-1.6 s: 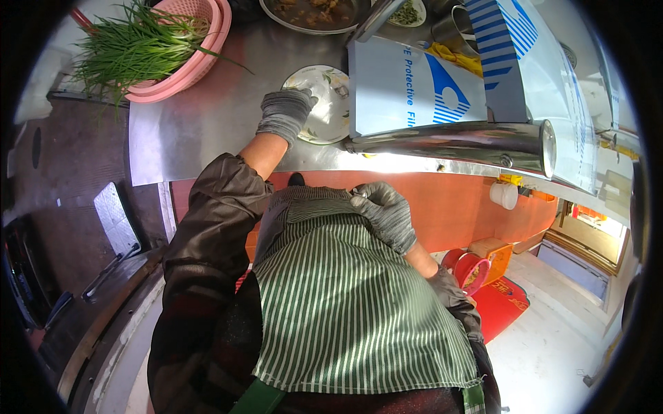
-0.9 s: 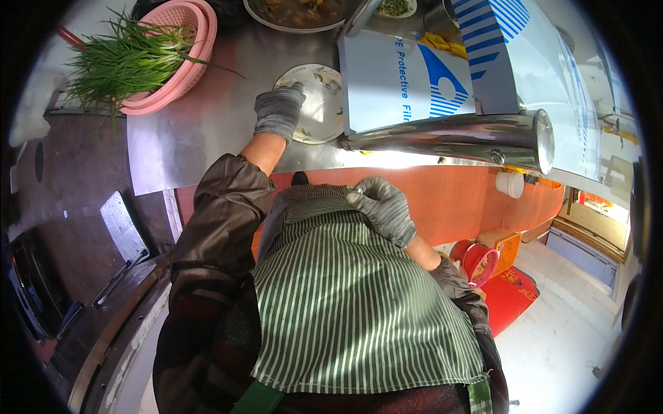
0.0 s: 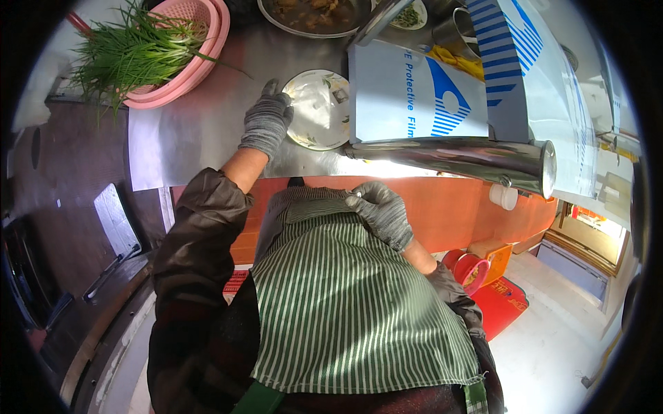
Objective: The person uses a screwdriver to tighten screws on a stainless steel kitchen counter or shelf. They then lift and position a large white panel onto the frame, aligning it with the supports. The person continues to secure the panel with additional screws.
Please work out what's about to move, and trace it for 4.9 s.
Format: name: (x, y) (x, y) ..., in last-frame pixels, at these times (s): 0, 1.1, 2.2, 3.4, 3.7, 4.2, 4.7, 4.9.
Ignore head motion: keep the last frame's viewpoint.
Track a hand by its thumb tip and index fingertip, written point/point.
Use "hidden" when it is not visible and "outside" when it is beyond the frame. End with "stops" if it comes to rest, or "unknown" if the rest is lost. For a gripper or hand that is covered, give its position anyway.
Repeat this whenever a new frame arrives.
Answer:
white floral plate: (319, 109) (266, 100) stops
small steel bolt: (355, 194) (354, 189) (336, 206) (363, 236) (385, 260) (410, 287) hidden hidden
left hand: (288, 105)/(284, 96) (226, 109)/(221, 106) (324, 177)/(334, 167) (351, 154)/(342, 144) (341, 153)/(331, 141) (397, 243)/(393, 238) (456, 263)/(443, 266) (485, 256)/(476, 258)
right hand: (349, 200)/(355, 199) (349, 195)/(354, 193) (338, 218)/(344, 205) (375, 241)/(369, 239) (397, 273)/(390, 266) (418, 294)/(411, 283) (457, 276)/(451, 269) (486, 264)/(481, 258)

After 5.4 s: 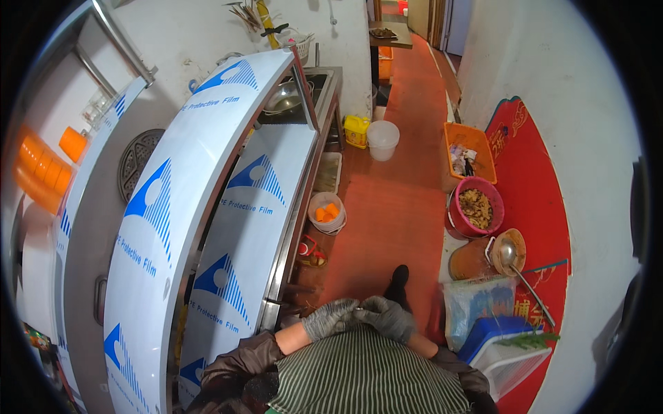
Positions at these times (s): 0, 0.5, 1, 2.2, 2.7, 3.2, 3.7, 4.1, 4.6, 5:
left hand: (355, 301)/(360, 307) (382, 202)/(390, 206) (360, 135)/(366, 142) (301, 83)/(284, 98) (289, 92)/(284, 104) (285, 70)/(295, 75) (283, 65)/(294, 66) (275, 72)/(294, 76) (286, 75)/(299, 77) (279, 100)/(273, 101)
right hand: (358, 312)/(362, 307) (392, 208)/(391, 208) (364, 138)/(365, 143) (312, 52)/(307, 60) (322, 60)/(317, 64) (318, 54)/(309, 60) (311, 50)/(303, 59) (310, 54)/(300, 60) (311, 58)/(301, 60) (311, 59)/(306, 66)

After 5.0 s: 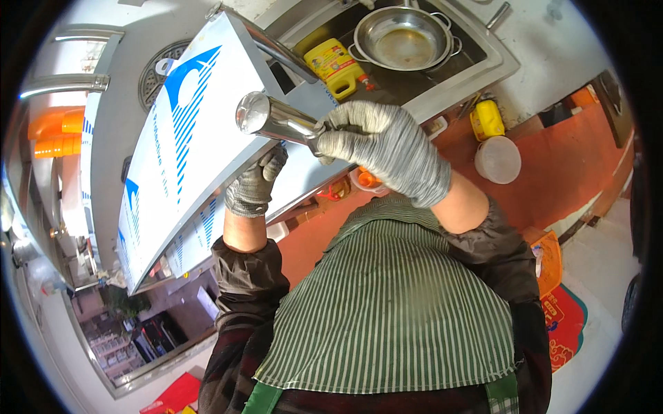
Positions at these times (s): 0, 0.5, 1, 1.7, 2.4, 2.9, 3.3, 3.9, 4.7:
small steel bolt: (314, 140) (303, 122) (298, 122) (308, 119) hidden hidden (332, 123) (313, 126) hidden
left hand: (268, 146)/(266, 136) (256, 124)/(264, 105) (263, 135)/(269, 117) (246, 127)/(267, 105) (268, 141)/(269, 126) (279, 129)/(290, 121) (286, 131)/(301, 131) (291, 144)/(301, 147) (255, 123)/(265, 95)
right hand: (322, 145)/(318, 137) (315, 138)/(320, 114) (305, 127)/(315, 101) (323, 137)/(337, 115) (332, 123)/(348, 116) (338, 129)/(341, 123) (338, 131)/(341, 119) (320, 137)/(329, 127) (309, 137)/(334, 120)

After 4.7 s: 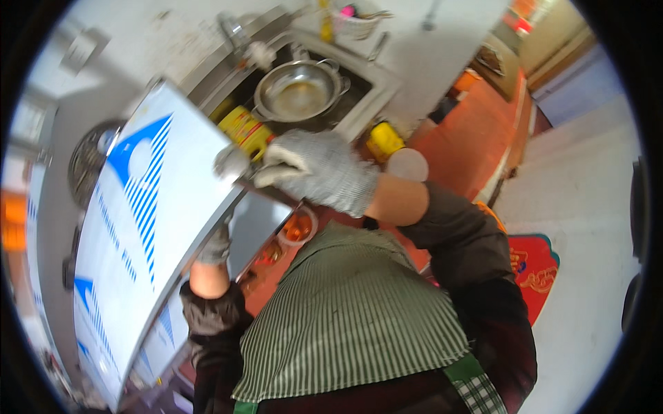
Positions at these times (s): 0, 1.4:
left hand: (205, 188)/(207, 162) (236, 191)/(237, 182)

